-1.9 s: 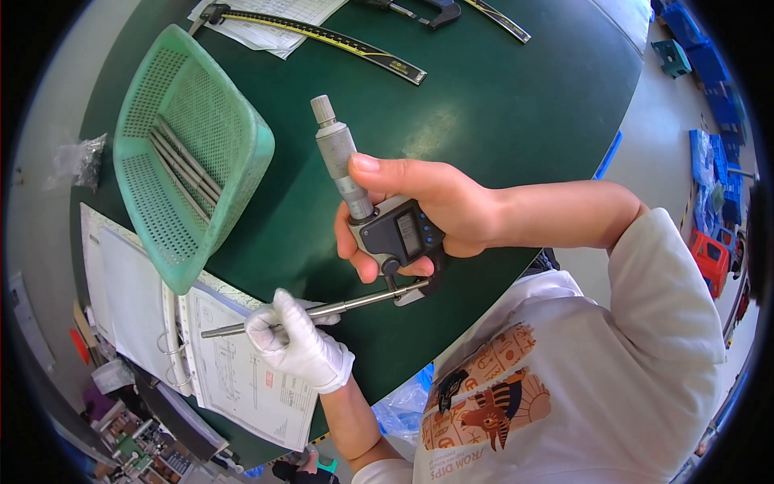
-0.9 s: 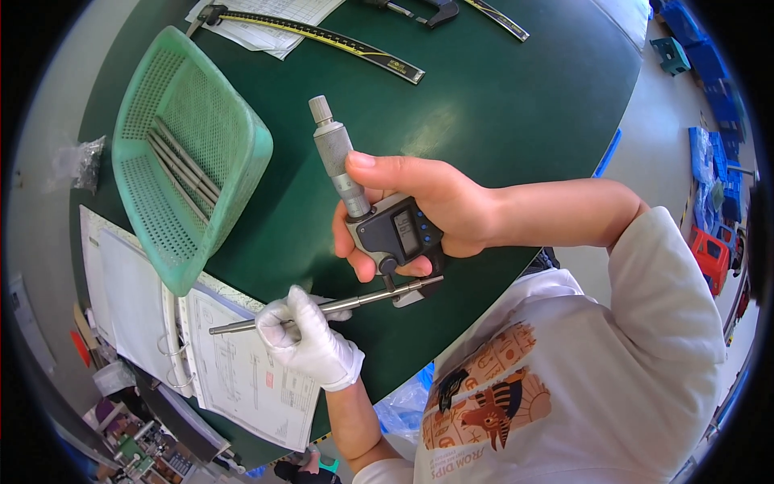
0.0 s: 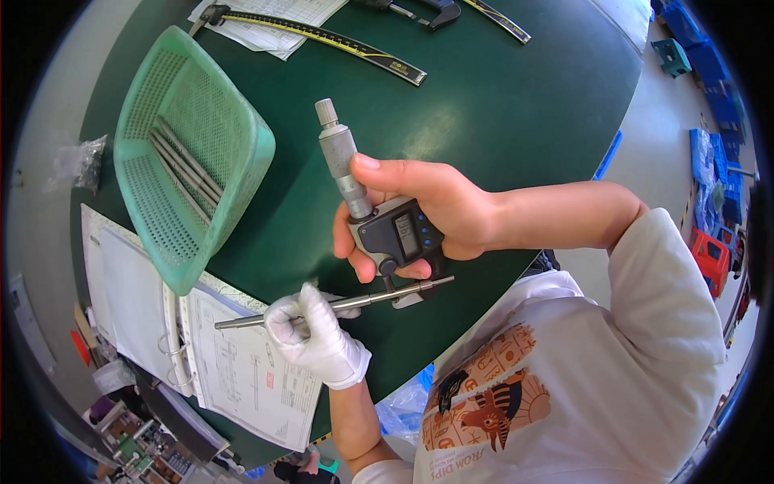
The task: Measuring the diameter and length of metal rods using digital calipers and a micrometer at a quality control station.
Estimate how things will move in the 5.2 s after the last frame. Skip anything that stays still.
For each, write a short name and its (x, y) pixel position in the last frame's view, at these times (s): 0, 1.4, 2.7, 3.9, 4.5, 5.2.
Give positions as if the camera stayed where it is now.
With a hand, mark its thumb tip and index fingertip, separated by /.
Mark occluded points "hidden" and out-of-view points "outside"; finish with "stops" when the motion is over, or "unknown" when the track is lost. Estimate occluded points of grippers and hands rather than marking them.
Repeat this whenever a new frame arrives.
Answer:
digital micrometer with silver thimble: (379, 218) (391, 206) (382, 233) (382, 197) stops
stepped steel rod: (335, 306) (154, 321) (190, 155) stops
stepped steel rod: hidden hidden (164, 161) (302, 322) (309, 316) (315, 315)
left hand: (308, 288)/(300, 304) (127, 319)/(125, 317) (164, 132)/(169, 153) (285, 329)/(303, 312) (293, 324)/(310, 308) (303, 320)/(315, 304)
right hand: (356, 155)/(351, 256) (379, 140)/(360, 232) (360, 206)/(353, 257) (371, 139)/(351, 234) (362, 133)/(356, 241) (363, 131)/(350, 250)

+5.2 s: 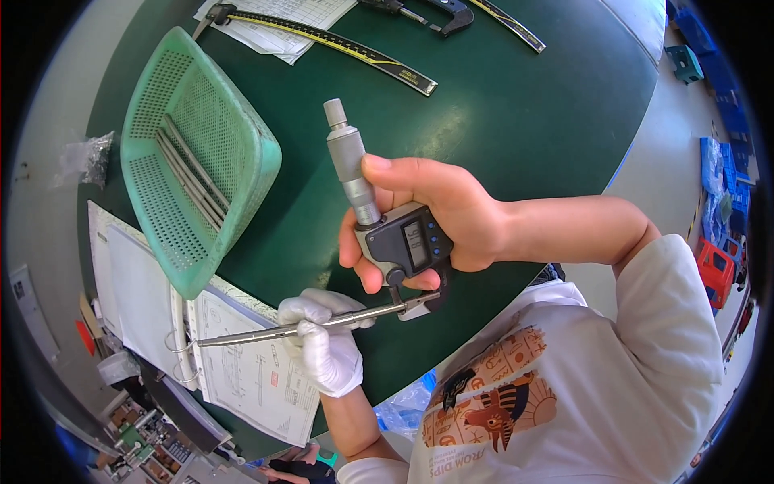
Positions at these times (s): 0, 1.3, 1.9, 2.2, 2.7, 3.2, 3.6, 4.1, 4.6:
digital micrometer with silver thimble: (387, 220) (385, 226) (384, 224) (380, 227) (406, 157) (389, 196) (392, 213) stops
stepped steel rod: (319, 324) (335, 321) (349, 320) (345, 318) (256, 379) (307, 326) (301, 324) stops
left hand: (308, 330)/(320, 313) (321, 328)/(332, 309) (347, 323)/(349, 303) (343, 321)/(348, 303) (257, 370)/(261, 348) (298, 321)/(270, 301) (287, 322)/(254, 314) (283, 326)/(252, 321) (284, 327)/(261, 316)
right hand: (369, 150)/(354, 265) (360, 167)/(353, 269) (362, 171)/(354, 267) (357, 167)/(351, 268) (413, 86)/(366, 172) (385, 121)/(354, 221) (383, 138)/(360, 243) (375, 157)/(357, 248) (366, 155)/(362, 252)

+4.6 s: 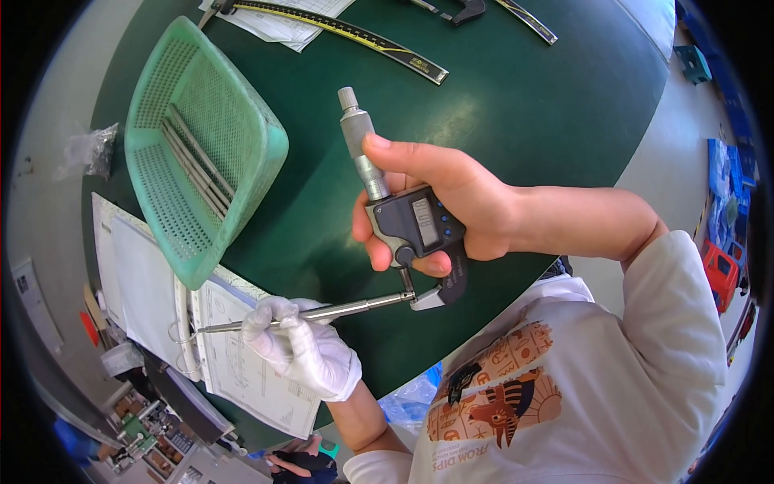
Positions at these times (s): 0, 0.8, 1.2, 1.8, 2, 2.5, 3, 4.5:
digital micrometer with silver thimble: (397, 203) (394, 203) (392, 206) (396, 208) (394, 207) (395, 214) (390, 215) (395, 224)
stepped steel rod: (305, 316) (308, 318) (310, 317) (321, 314) (321, 314) (330, 313) (324, 311) (211, 139)
left hand: (289, 317)/(265, 307) (295, 319)/(267, 312) (301, 321)/(269, 313) (311, 321)/(287, 307) (315, 318)/(280, 307) (327, 314)/(299, 312) (325, 309)/(298, 308) (199, 172)/(193, 195)
right hand: (374, 141)/(369, 241) (380, 141)/(363, 240) (369, 144)/(366, 250) (373, 143)/(370, 250) (367, 146)/(370, 252) (381, 149)/(366, 252) (364, 157)/(363, 257) (381, 198)/(365, 251)

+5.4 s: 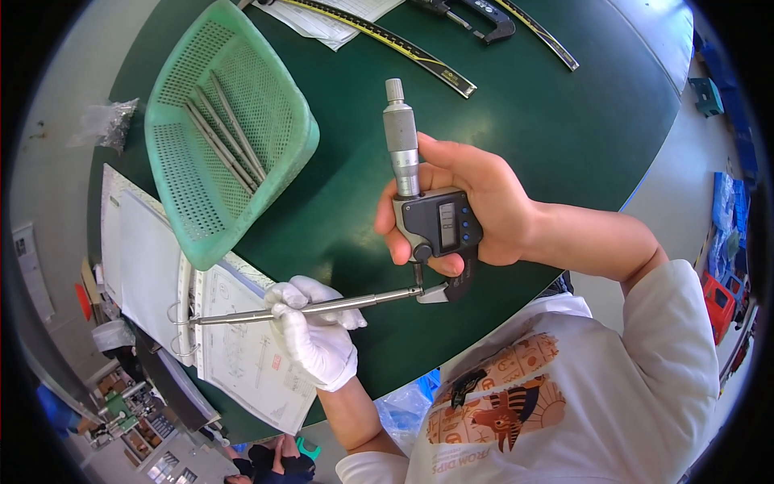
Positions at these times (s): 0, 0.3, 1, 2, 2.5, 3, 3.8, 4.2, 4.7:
stepped steel rod: (307, 310) (311, 309) (313, 311) (321, 308) (332, 304) (334, 305) (339, 303) (338, 302) (328, 304)
left hand: (277, 306)/(300, 300) (285, 305)/(305, 301) (279, 310)/(302, 300) (287, 307)/(309, 297) (300, 305)/(323, 293) (300, 305)/(323, 293) (313, 304)/(336, 292) (312, 301)/(333, 291) (316, 297)/(336, 291)
right hand: (423, 142)/(389, 229) (421, 141)/(391, 232) (406, 140)/(392, 245) (410, 146)/(389, 252) (409, 149)/(388, 249) (417, 139)/(385, 247) (414, 146)/(387, 252) (417, 145)/(382, 246) (407, 146)/(382, 247)

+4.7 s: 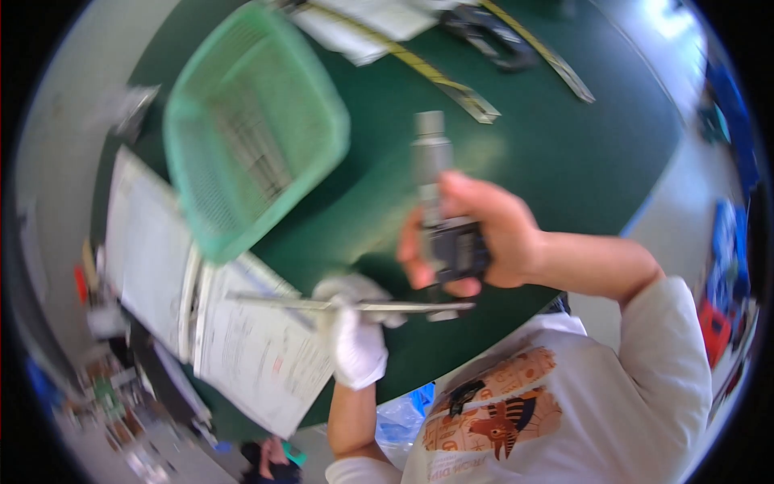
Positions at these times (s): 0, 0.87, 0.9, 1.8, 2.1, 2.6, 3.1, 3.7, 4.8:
digital micrometer with silver thimble: (445, 227) (503, 185) (503, 185) (496, 191) (466, 203) (456, 228) (451, 231) stops
stepped steel rod: (348, 306) (361, 249) (361, 249) (371, 312) (343, 305) (347, 308) (349, 309) (350, 308) (360, 308)
left hand: (338, 298)/(357, 295) (414, 260)/(417, 257) (414, 260)/(417, 256) (367, 307)/(345, 265) (344, 297)/(314, 280) (316, 301)/(293, 290) (324, 300)/(299, 290) (328, 305)/(308, 290) (338, 302)/(318, 292)
right hand: (448, 168)/(410, 257) (513, 112)/(485, 185) (513, 112)/(485, 186) (502, 123)/(467, 175) (481, 131)/(427, 214) (463, 162)/(419, 254) (452, 176)/(420, 258) (450, 171)/(414, 263) (451, 163)/(411, 260)

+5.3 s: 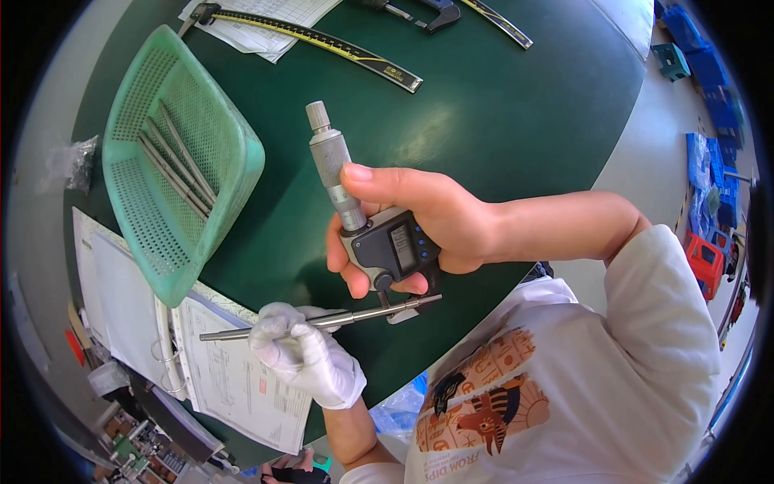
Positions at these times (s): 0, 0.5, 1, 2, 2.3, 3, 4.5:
digital micrometer with silver thimble: (370, 225) (372, 222) (372, 222) (370, 224) (373, 220) (380, 207) (428, 185)
stepped steel rod: (321, 322) (328, 322) (330, 321) (338, 318) (342, 315) (313, 319) (343, 295)
left hand: (300, 320)/(281, 319) (314, 319)/(288, 320) (316, 327)/(292, 316) (333, 324)/(307, 317) (333, 324)/(309, 309) (294, 314)/(305, 300) (340, 278)/(406, 275)
right hand: (348, 162)/(343, 269) (360, 146)/(341, 265) (357, 153)/(342, 266) (357, 156)/(340, 266) (348, 162)/(351, 265) (378, 121)/(361, 240) (415, 98)/(420, 200)

